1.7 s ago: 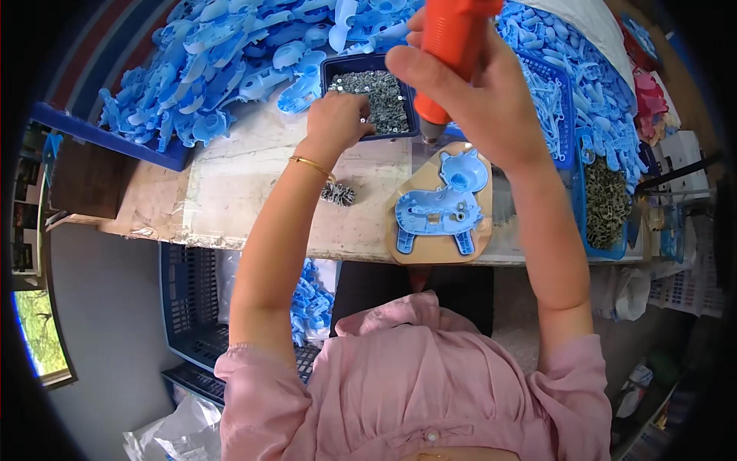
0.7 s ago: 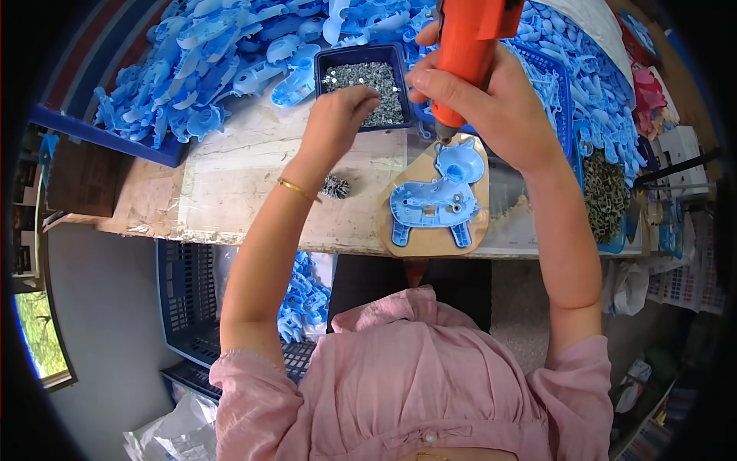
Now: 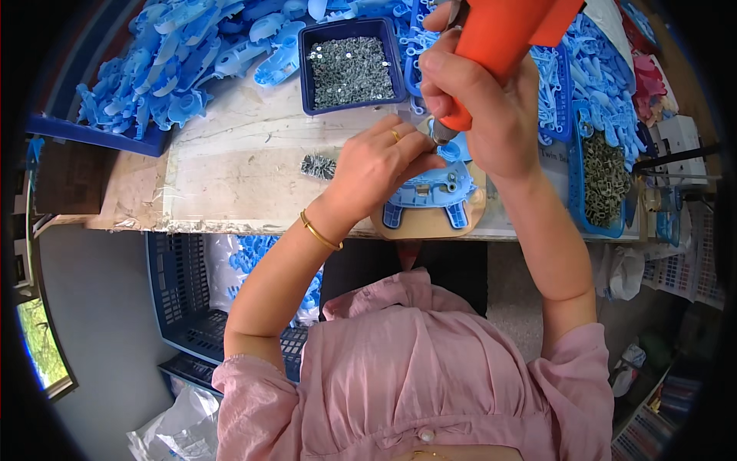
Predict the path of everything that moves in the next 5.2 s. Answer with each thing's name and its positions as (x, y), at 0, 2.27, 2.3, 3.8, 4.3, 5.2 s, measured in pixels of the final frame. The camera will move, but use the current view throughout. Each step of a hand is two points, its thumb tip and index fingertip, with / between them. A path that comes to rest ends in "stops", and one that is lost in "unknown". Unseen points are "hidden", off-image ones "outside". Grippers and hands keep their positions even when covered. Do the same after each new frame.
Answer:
black and metal pneumatic tool with blue hose: hidden (523, 81) (522, 83) outside stops
small blue toy leg: hidden hidden hidden (602, 74) (530, 172) (423, 177)
left hand: (442, 165)/(424, 153) (442, 214)/(446, 193) (441, 214)/(445, 194) (339, 287)/(353, 230) (472, 197)/(493, 165) (390, 220)/(407, 198)
right hand: (436, 39)/(430, 31) outside outside (591, 79)/(589, 71) (546, 127)/(539, 116) (566, 134)/(567, 126)

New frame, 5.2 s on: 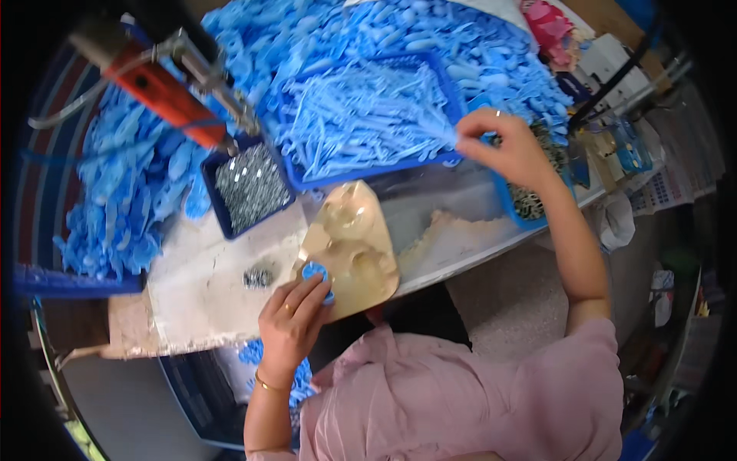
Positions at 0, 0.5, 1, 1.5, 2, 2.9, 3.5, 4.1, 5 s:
blue cat-shaped toy shell: hidden hidden (116, 173) (255, 234) (346, 250) stops
small blue toy leg: (316, 277) (320, 279) (320, 300) stops
small blue toy leg: (449, 136) (373, 263) (380, 279) stops
thin blue plastic lever: hidden hidden hidden hidden hidden (381, 127) (350, 257) (357, 264) (362, 269)
small metal spring: hidden hidden hidden hidden hidden hidden hidden (531, 153) (387, 243)
left hand: (326, 304)/(328, 285) (331, 303)/(330, 287) (115, 191)/(103, 184) (240, 286)/(230, 277) (332, 294)/(306, 255) (341, 288)/(329, 256) (346, 261)/(346, 236) (347, 262)/(349, 255) (377, 260)/(368, 253)
right hand: (465, 150)/(465, 141) (391, 297)/(391, 284) (392, 276)/(394, 267) (367, 273)/(363, 264) (373, 282)/(346, 279) (386, 125)/(385, 115) (355, 279)/(351, 267) (533, 151)/(535, 144) (398, 243)/(384, 241)

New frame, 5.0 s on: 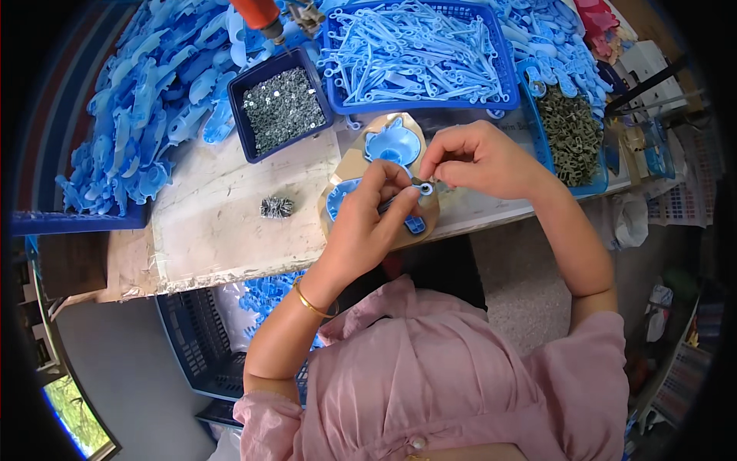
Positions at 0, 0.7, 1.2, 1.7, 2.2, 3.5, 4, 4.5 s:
orange electric screwdriver: (253, 9) (253, 9) (253, 9) (253, 9) (253, 9) (273, 26) (340, 22) (352, 56)
thin blue plastic lever: (409, 194) (408, 194) (399, 208) (370, 198) (370, 200) (356, 202) stops
small metal spring: (421, 182) (421, 190) (415, 203) (398, 194) hidden (393, 191) stops
left hand: (415, 194)/(405, 187) (416, 203)/(406, 181) (411, 211)/(406, 202) (365, 212)/(351, 177) (358, 208)/(351, 197) (292, 131)/(280, 131) (299, 113)/(287, 116) (369, 190)/(350, 183)
right hand: (439, 179)/(424, 175) (436, 189)/(448, 176) (423, 202)/(430, 189) (403, 189)/(404, 169) (403, 194)/(400, 180) (247, 70)/outside (303, 86)/(275, 31) (270, 137)/(265, 106)

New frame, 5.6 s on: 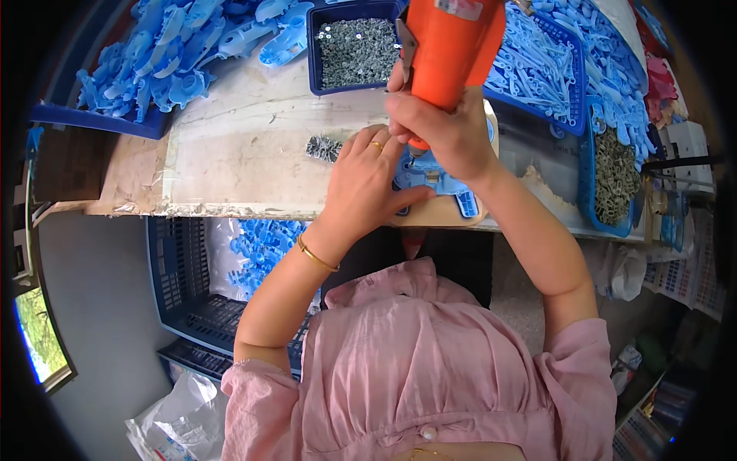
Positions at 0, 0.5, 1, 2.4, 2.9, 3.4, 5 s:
orange electric screwdriver: (444, 52) (444, 44) outside stops
blue cat-shaped toy shell: (433, 171) (433, 171) (433, 171) (348, 221) hidden hidden hidden
small blue toy leg: hidden hidden hidden hidden (631, 135) (514, 173) (404, 187)
left hand: (424, 191)/(406, 133) (424, 190)/(406, 134) (444, 207)/(448, 179) (322, 274)/(322, 250) (353, 253)/(357, 210) (492, 197)/(524, 174) (239, 77)/(242, 67)
right hand: (385, 101)/(387, 84) (387, 94)/(394, 70) unknown

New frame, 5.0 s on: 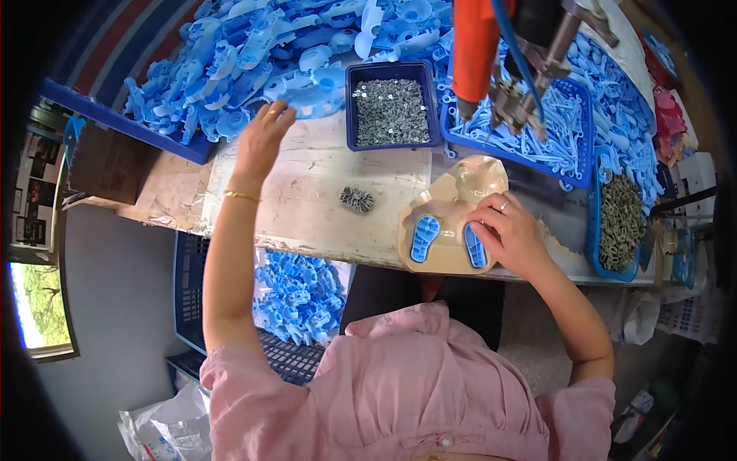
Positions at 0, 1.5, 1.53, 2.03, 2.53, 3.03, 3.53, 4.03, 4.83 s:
blue cat-shaped toy shell: (309, 98) (460, 216) stops
thin blue plastic lever: hidden hidden hidden (574, 126) (500, 244) (492, 240) (501, 235) (500, 233) (481, 230)
left hand: (285, 122)/(288, 113) (431, 246)/(440, 207) (430, 247)/(440, 209) (431, 246)/(439, 211) (482, 254)/(494, 237) (476, 251)/(486, 237) (490, 245)/(494, 238) (501, 238)/(489, 231) (480, 248)/(479, 225)
right hand: (477, 227)/(474, 222) (508, 183)/(503, 173) (527, 159)/(524, 149) (578, 116)/(570, 112) (524, 246)/(518, 232) (631, 200)/(632, 197) (578, 215)/(573, 201) (513, 224)/(505, 219) (496, 239)/(492, 223)

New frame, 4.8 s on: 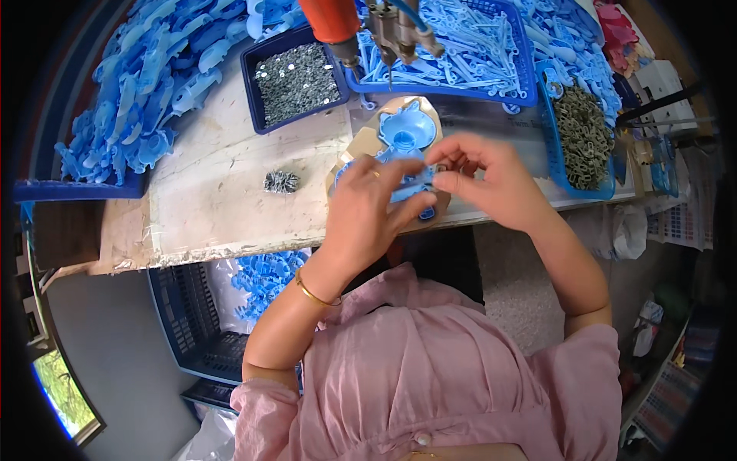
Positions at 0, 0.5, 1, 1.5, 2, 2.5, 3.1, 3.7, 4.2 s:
orange electric screwdriver: (329, 16) (329, 16) (330, 6) outside (319, 24) (383, 11) (403, 20) (401, 46) (377, 63)
thin blue plastic lever: (415, 180) (383, 177) (384, 177) (367, 182) (367, 182) (367, 182) hidden hidden hidden
small metal spring: (438, 171) (411, 173) (411, 173) (411, 173) (411, 173) (411, 173) (411, 173) (411, 173) hidden
left hand: (423, 199)/(415, 174) (367, 188)/(356, 164) (365, 187)/(359, 181) (305, 118)/(292, 116) (309, 95)/(298, 96) (362, 147)/(354, 135) (378, 164)/(366, 159) (382, 196)/(371, 179) (383, 205)/(352, 144)
right hand: (436, 185)/(428, 168) (411, 170)/(412, 156) (415, 166)/(412, 155) unknown

